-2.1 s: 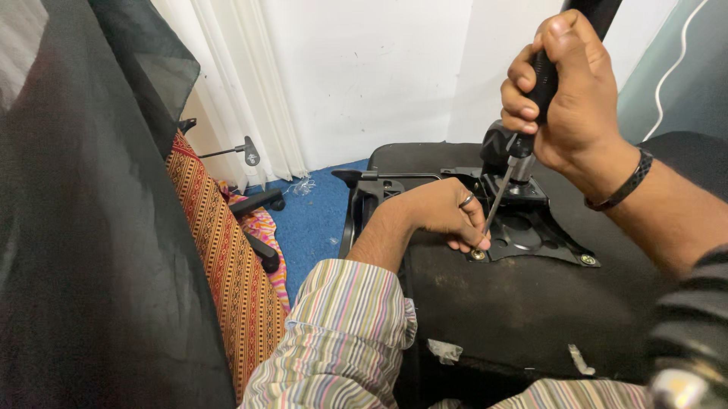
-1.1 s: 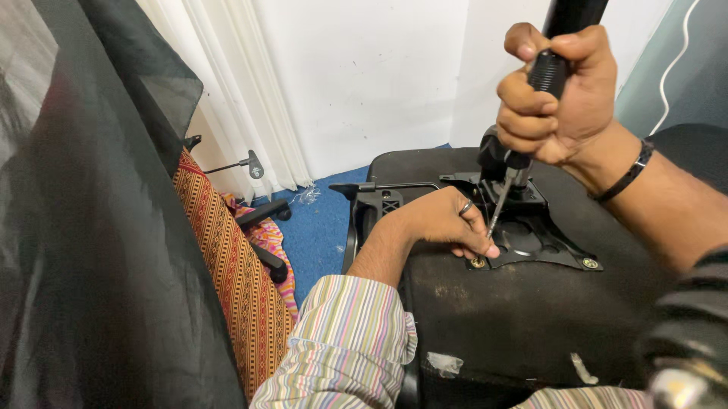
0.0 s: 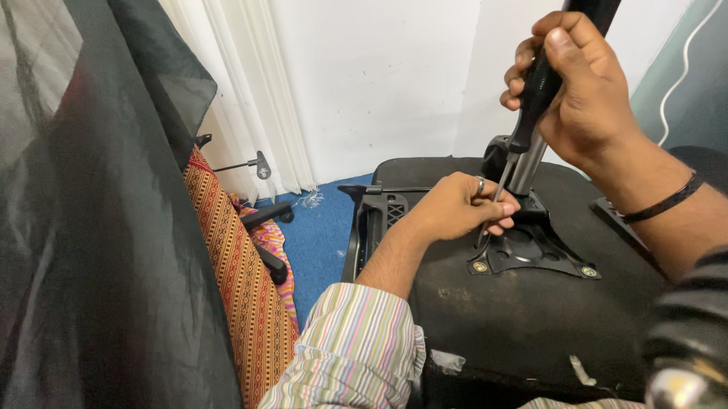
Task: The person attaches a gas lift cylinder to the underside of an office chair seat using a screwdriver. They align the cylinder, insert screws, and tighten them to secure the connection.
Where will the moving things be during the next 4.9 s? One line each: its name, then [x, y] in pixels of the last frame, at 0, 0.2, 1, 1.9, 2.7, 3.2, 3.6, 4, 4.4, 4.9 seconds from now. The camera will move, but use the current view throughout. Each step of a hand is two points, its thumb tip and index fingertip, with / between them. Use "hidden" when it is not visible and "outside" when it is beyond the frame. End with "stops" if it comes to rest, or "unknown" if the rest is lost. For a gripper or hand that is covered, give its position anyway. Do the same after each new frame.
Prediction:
black-handled screwdriver: [520, 141] [511, 144] [505, 158] [519, 162] [505, 158] [500, 161] [508, 163] [507, 154] [509, 172] [510, 164]
left hand: [513, 205]/[516, 207] [507, 202]/[510, 205] [496, 229]/[489, 240] [511, 240]/[498, 251] [505, 240]/[494, 248] [506, 222]/[506, 223] [505, 226]/[506, 228] [508, 149]/[510, 157] [520, 141]/[528, 134] [522, 146]/[524, 139]
right hand: [550, 40]/[539, 45] [531, 69]/[528, 39] [516, 81]/[502, 62] [543, 75]/[526, 70] [525, 54]/[497, 58] [533, 61]/[507, 52] [533, 66]/[510, 59] [544, 62]/[519, 51] [537, 84]/[521, 74] [548, 76]/[529, 64]

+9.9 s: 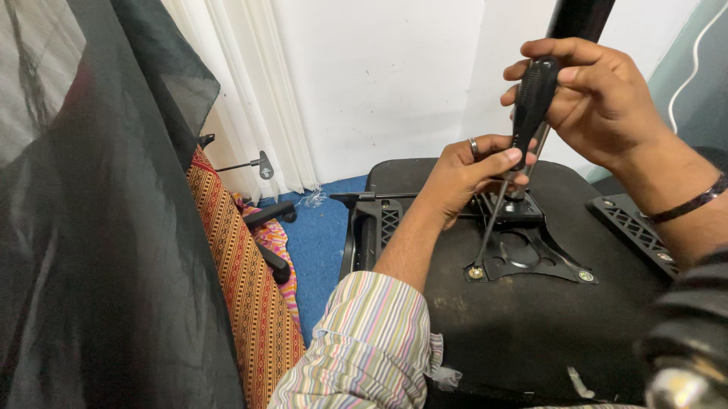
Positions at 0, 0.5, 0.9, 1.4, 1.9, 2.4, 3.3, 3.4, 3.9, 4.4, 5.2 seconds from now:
black-handled screwdriver: [514, 160] [515, 157] [517, 157] [510, 157] [517, 157] [528, 148] [522, 149] [519, 148] [521, 146] [525, 149] [512, 141]
left hand: [525, 155]/[525, 149] [533, 155]/[524, 157] [522, 151]/[523, 155] [521, 150]/[518, 152] [531, 153]/[528, 147] [535, 150]/[524, 142] [528, 148]/[527, 140] [530, 149]/[528, 142] [531, 150]/[530, 142] [534, 149]/[531, 138] [525, 144]/[527, 133]
right hand: [557, 75]/[533, 57] [550, 80]/[528, 52] [552, 75]/[533, 55] [554, 79]/[535, 56] [558, 73]/[545, 48] [569, 65]/[549, 47] [555, 69]/[534, 37] [562, 72]/[536, 43] [561, 70]/[540, 42] [569, 69]/[547, 45] [560, 62]/[537, 69]

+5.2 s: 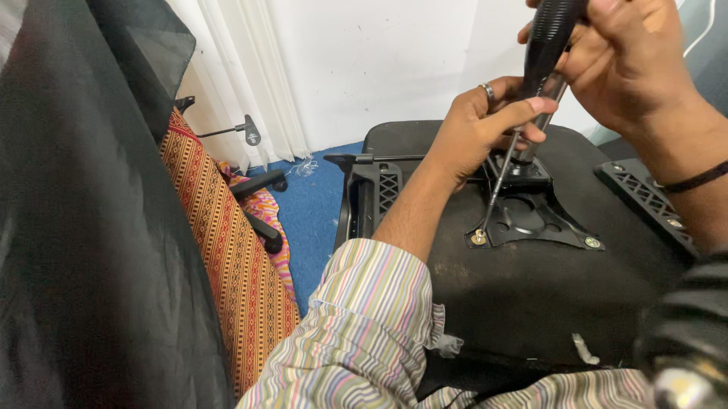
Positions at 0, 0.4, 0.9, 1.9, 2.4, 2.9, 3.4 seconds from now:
black-handled screwdriver: [527, 102] [531, 105] [540, 109] [433, 101] stops
left hand: [541, 106]/[542, 94] [546, 108]/[541, 93] [552, 119]/[538, 109] [433, 78]/[443, 87] [438, 81]/[446, 90] stops
right hand: [592, 5]/[564, 15] [587, 22]/[568, 7] [604, 1]/outside [471, 250]/[490, 241] [476, 253]/[491, 239] [482, 247]/[470, 235] [490, 231]/[473, 230]

